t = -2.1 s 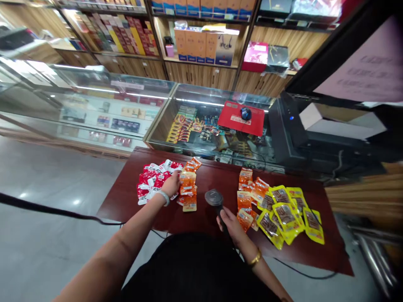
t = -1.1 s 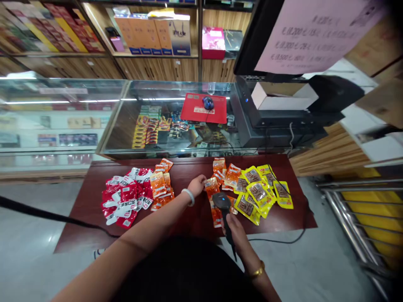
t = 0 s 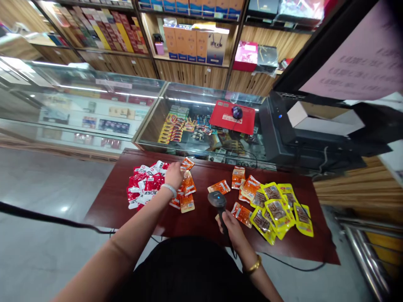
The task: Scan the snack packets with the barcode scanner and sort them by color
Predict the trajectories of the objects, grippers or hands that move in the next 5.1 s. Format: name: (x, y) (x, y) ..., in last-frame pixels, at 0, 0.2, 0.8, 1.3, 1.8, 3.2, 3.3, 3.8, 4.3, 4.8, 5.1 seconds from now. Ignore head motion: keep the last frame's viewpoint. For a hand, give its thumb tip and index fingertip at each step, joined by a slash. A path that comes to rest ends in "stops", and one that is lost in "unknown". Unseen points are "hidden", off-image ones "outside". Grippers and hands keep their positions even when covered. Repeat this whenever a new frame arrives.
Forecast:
black barcode scanner: (219, 206) (231, 211) (227, 213) (218, 209) (254, 225) (227, 217) (230, 219) (255, 235) (245, 223) (219, 215) (221, 216)
orange snack packet: (219, 188) (219, 188) (218, 185) (196, 179) (195, 177) (195, 177) (195, 177) (195, 177) (195, 177) hidden hidden
orange snack packet: (218, 219) (218, 219) (218, 219) hidden hidden (185, 183) stops
orange snack packet: (242, 214) (242, 214) (242, 214) (242, 214) (242, 214) (242, 214) (242, 214) (242, 214) (227, 205) (203, 203) (191, 203)
left hand: (186, 172)/(185, 168) (213, 185)/(211, 179) (214, 185)/(211, 186) (193, 179)/(190, 181) (225, 216)/(229, 204) (186, 192)/(181, 189) (185, 192)/(179, 186) (242, 212)/(246, 205) (225, 214)/(221, 207) (198, 208)/(197, 205) (184, 209)/(182, 201)
right hand: (223, 212)/(220, 217) (235, 217)/(231, 223) (231, 219)/(226, 221) (222, 216)/(219, 220) (258, 231)/(253, 238) (233, 225)/(226, 222) (236, 228)/(229, 224) (260, 244)/(251, 245) (253, 233)/(244, 232) (225, 223)/(220, 225) (226, 225)/(220, 224)

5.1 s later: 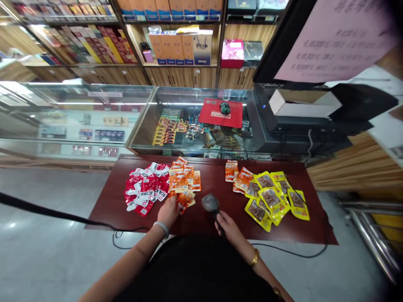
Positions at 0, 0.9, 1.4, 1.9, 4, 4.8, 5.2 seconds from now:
black barcode scanner: (212, 207) (241, 203) (230, 188) (209, 190) (213, 198) (251, 209) (249, 204)
orange snack packet: (232, 169) (232, 169) (218, 179) (195, 181) stops
orange snack packet: hidden hidden (233, 169) (233, 169) hidden (185, 172) (185, 172)
left hand: (179, 206)/(177, 199) (228, 171)/(226, 170) (213, 178)/(214, 176) (189, 183)/(189, 178) unknown
right hand: (217, 215)/(213, 216) (247, 209)/(241, 212) (235, 194)/(231, 198) (214, 195)/(211, 200) (217, 204)/(213, 207) (256, 215)/(250, 221) (254, 210)/(249, 216)

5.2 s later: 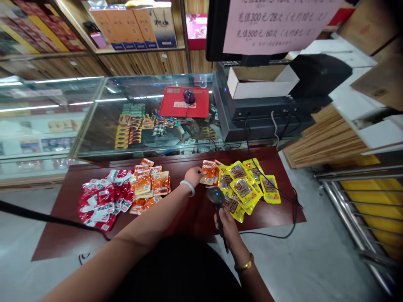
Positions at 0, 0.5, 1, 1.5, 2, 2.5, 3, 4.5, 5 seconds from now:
black barcode scanner: (217, 201) (185, 198) (167, 205) (208, 201) (215, 203) (182, 200) (163, 207) (190, 201) (164, 213)
orange snack packet: (210, 172) (175, 178) (145, 185) (147, 187) (147, 187) hidden hidden hidden hidden
orange snack packet: hidden (213, 173) (213, 173) (213, 173) (212, 175) (175, 179) (141, 191) (146, 188) (146, 188)
orange snack packet: (210, 180) (210, 180) (210, 180) (210, 180) (210, 180) (210, 180) (210, 180) (182, 197) (149, 209)
left hand: (205, 173)/(203, 176) (172, 180)/(170, 185) (142, 190)/(136, 190) (204, 175)/(203, 174) (207, 174)/(206, 174) (170, 183)/(169, 187) (138, 195)/(139, 199) (182, 204)/(175, 201) (148, 218)/(145, 212)
right hand: (220, 209)/(218, 214) (188, 205)/(188, 209) (170, 212)/(170, 211) (210, 208)/(208, 209) (218, 209)/(215, 211) (185, 207)/(184, 208) (165, 214)/(167, 211) (194, 208)/(192, 210) (166, 221)/(169, 216)

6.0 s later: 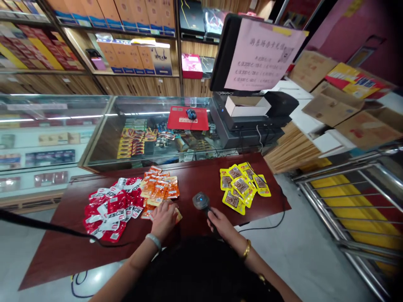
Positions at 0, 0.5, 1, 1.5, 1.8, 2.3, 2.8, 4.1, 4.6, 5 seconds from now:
black barcode scanner: (203, 205) (250, 197) (252, 193) (217, 187) (214, 187) (231, 187) (234, 191) (241, 201) (228, 199) (211, 197)
orange snack packet: (174, 214) (180, 208) (180, 208) (180, 208) (180, 208) (180, 208) (180, 208) (180, 208) hidden hidden
yellow snack packet: (226, 182) (226, 182) (232, 182) (204, 191) (193, 183) (195, 175) stops
yellow snack packet: (225, 174) (225, 174) (225, 174) (225, 174) (225, 174) (225, 174) (222, 176) (192, 179) stops
yellow snack packet: (234, 201) (234, 201) (234, 201) (234, 201) (234, 201) (234, 201) (234, 201) (230, 194) (207, 199) (193, 201)
left hand: (177, 212)/(178, 207) (226, 191)/(224, 187) (231, 179)/(229, 179) (196, 182)/(197, 182) (186, 175)/(186, 174) (220, 177)/(218, 179) (218, 176)/(217, 180) (226, 196)/(226, 198) (203, 190)/(204, 189) (189, 189)/(192, 186)
right hand: (209, 211)/(206, 212) (256, 201)/(250, 205) (259, 198)/(252, 202) (224, 190)/(223, 198) (219, 190)/(218, 197) (235, 191)/(232, 197) (238, 194)/(234, 200) (246, 204)/(243, 211) (234, 202)/(229, 207) (218, 199)/(215, 206)

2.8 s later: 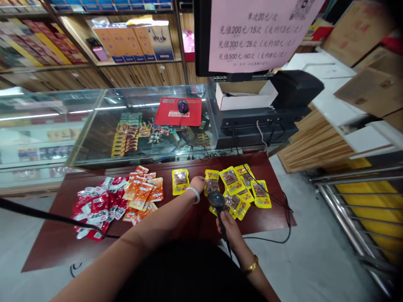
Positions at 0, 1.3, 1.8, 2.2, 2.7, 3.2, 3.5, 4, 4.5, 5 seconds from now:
black barcode scanner: (218, 205) (225, 217) (209, 213) (188, 211) (220, 204) (234, 210) (226, 207) (230, 216) (191, 206) (191, 205)
yellow snack packet: (212, 181) (176, 184) (176, 184) (176, 184) (176, 184) (176, 184) (176, 184) (176, 184) (176, 184) hidden
yellow snack packet: (215, 210) (219, 203) (192, 207) (175, 208) (173, 198) (173, 198) (173, 198) (173, 198) hidden hidden
yellow snack packet: (232, 180) (232, 180) (232, 180) (232, 180) (232, 180) (232, 180) (232, 180) (229, 183) (178, 198) (170, 195)
left hand: (208, 181)/(206, 185) (215, 205)/(214, 207) (188, 196)/(191, 195) (171, 195)/(176, 191) (201, 187)/(201, 185) (226, 182)/(222, 183) (223, 184)/(220, 186) (228, 184)/(226, 184) (177, 200)/(172, 201) (165, 195)/(161, 196)
right hand: (221, 211)/(218, 214) (229, 224)/(227, 229) (213, 221)/(211, 221) (193, 216)/(192, 221) (224, 211)/(222, 216) (237, 217)/(233, 221) (230, 215)/(228, 220) (233, 223)/(230, 230) (195, 212)/(196, 219) (196, 210)/(198, 218)

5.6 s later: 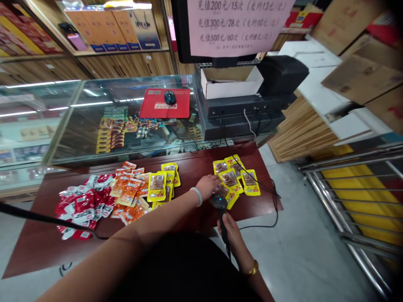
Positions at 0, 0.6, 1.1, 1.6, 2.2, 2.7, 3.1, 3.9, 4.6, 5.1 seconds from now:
black barcode scanner: (220, 208) (200, 207) (178, 208) (203, 203) (224, 208) (206, 198) (187, 200) (185, 202) (225, 202) (218, 197)
yellow snack packet: (225, 194) (189, 182) (164, 184) (167, 177) (157, 180) stops
yellow snack packet: (231, 181) (231, 181) (231, 181) (231, 181) (231, 181) (194, 188) (171, 196) (155, 192) stops
yellow snack packet: (220, 167) (220, 167) (220, 167) (220, 167) (220, 167) (220, 167) (220, 167) (220, 167) (224, 171) (207, 181)
left hand: (218, 190)/(223, 183) (185, 185)/(183, 190) (159, 187)/(158, 191) (175, 179)/(172, 174) (227, 183)/(223, 173) (188, 183)/(191, 177) (166, 190)/(169, 182) (149, 188)/(152, 181) (223, 172)/(216, 160) (204, 183)/(202, 175)
right hand: (224, 214)/(220, 219) (204, 214)/(202, 215) (182, 214)/(182, 215) (207, 210)/(205, 211) (229, 216)/(223, 214) (210, 206)/(207, 205) (192, 206)/(191, 210) (190, 209)/(189, 214) (230, 209)/(224, 208) (224, 204)/(218, 202)

